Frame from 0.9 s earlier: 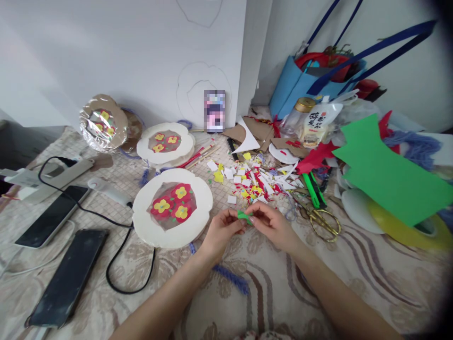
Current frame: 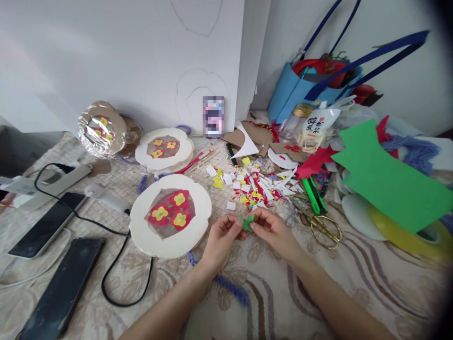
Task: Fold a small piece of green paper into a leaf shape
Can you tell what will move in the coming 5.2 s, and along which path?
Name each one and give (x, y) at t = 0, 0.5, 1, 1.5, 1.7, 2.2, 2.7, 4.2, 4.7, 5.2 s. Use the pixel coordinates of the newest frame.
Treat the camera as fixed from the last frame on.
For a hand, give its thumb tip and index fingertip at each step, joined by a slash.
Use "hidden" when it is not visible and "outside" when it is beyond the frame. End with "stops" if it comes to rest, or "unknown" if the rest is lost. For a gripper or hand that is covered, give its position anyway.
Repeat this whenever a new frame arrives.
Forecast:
left hand: (241, 220)/(241, 225) (243, 221)/(242, 226) (247, 224)/(245, 228) (250, 230)/(246, 224) (251, 232)/(244, 222) (252, 230)/(247, 227) (248, 227)/(245, 228) (246, 225)/(241, 229) (245, 224)/(241, 229) (244, 222)/(241, 227)

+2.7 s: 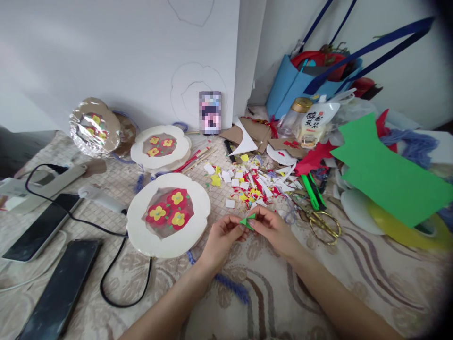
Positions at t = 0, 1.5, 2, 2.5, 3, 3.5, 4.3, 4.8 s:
left hand: (247, 225)/(244, 226) (245, 223)/(240, 227) (244, 222)/(240, 227) (242, 220)/(240, 226) (238, 218)/(237, 223) (239, 218)/(238, 223) (245, 223)/(243, 227) (245, 223)/(241, 225)

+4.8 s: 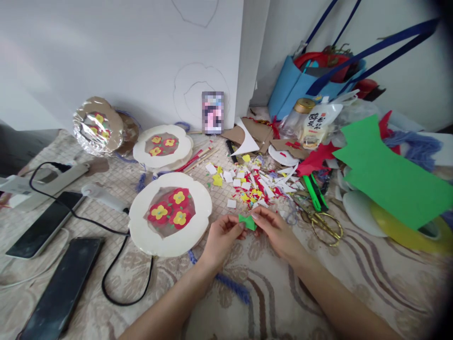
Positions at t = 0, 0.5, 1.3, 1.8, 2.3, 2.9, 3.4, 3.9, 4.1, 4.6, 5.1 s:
right hand: (253, 215)/(252, 223) (248, 221)/(250, 224) (260, 207)/(254, 220) (252, 216)/(253, 224) (248, 221)/(254, 227) (249, 221)/(253, 226) (249, 221)/(251, 225) (256, 203)/(255, 211) (257, 194)/(257, 201) (257, 211)/(255, 216) (257, 214)/(255, 214)

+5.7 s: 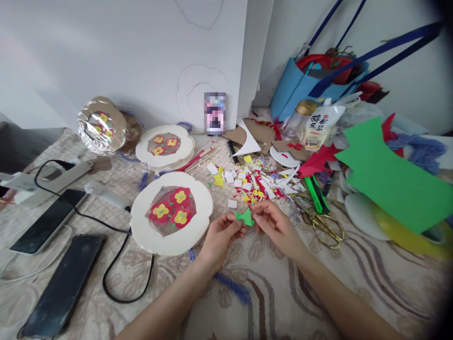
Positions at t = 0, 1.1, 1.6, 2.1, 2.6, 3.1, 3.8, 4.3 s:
small piece of green paper: (245, 217) (245, 219) (247, 221) (244, 216) (247, 222) (248, 221) (256, 231) (254, 224)
left hand: (244, 222)/(238, 222) (247, 224)/(242, 225) (247, 223)/(242, 225) (245, 221)/(240, 224) (246, 225)/(243, 222) (245, 222)/(243, 222) (244, 232)/(251, 231) (249, 230)/(249, 229)
right hand: (256, 216)/(253, 211) (252, 221)/(250, 227) (256, 217)/(252, 217) (258, 218)/(253, 218) (250, 225)/(253, 230) (247, 229)/(248, 230) (260, 229)/(256, 227) (259, 226)/(258, 225)

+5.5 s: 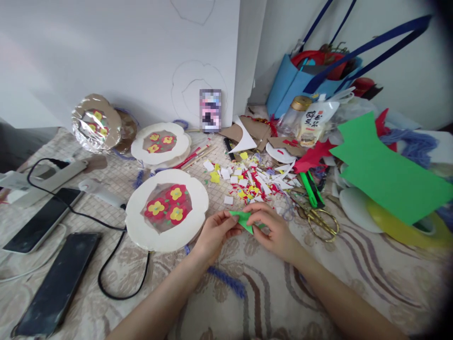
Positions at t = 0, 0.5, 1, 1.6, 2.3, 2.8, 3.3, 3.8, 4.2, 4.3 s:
left hand: (239, 217)/(235, 218) (239, 217)/(234, 218) (241, 219)/(236, 219) (245, 221)/(241, 223) (246, 226)/(241, 223) (244, 224)/(239, 220) (247, 226)/(240, 220) (248, 224)/(242, 225) stops
right hand: (256, 226)/(249, 227) (256, 225)/(250, 226) (251, 220)/(250, 220) (250, 218)/(253, 220) (248, 218)/(249, 212) (249, 214)/(248, 216) (249, 217)/(253, 223) stops

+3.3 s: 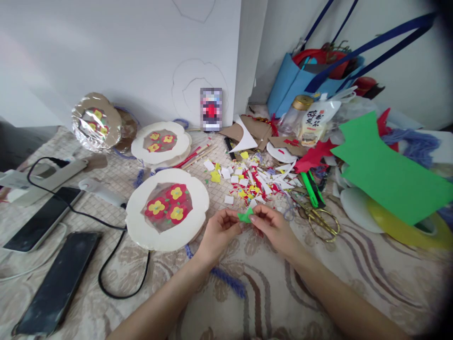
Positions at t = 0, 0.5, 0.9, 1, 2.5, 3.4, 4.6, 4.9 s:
left hand: (248, 226)/(241, 220) (249, 223)/(243, 224) (248, 222)/(241, 224) (248, 223)/(241, 225) (247, 223)/(241, 223) (235, 212)/(235, 218) (242, 217)/(241, 217) (245, 218)/(243, 221)
right hand: (249, 216)/(254, 222) (250, 216)/(254, 222) (249, 216)/(253, 223) (248, 217)/(251, 224) (247, 218)/(251, 224) (252, 225)/(247, 224) (251, 219)/(251, 220) (251, 218)/(253, 221)

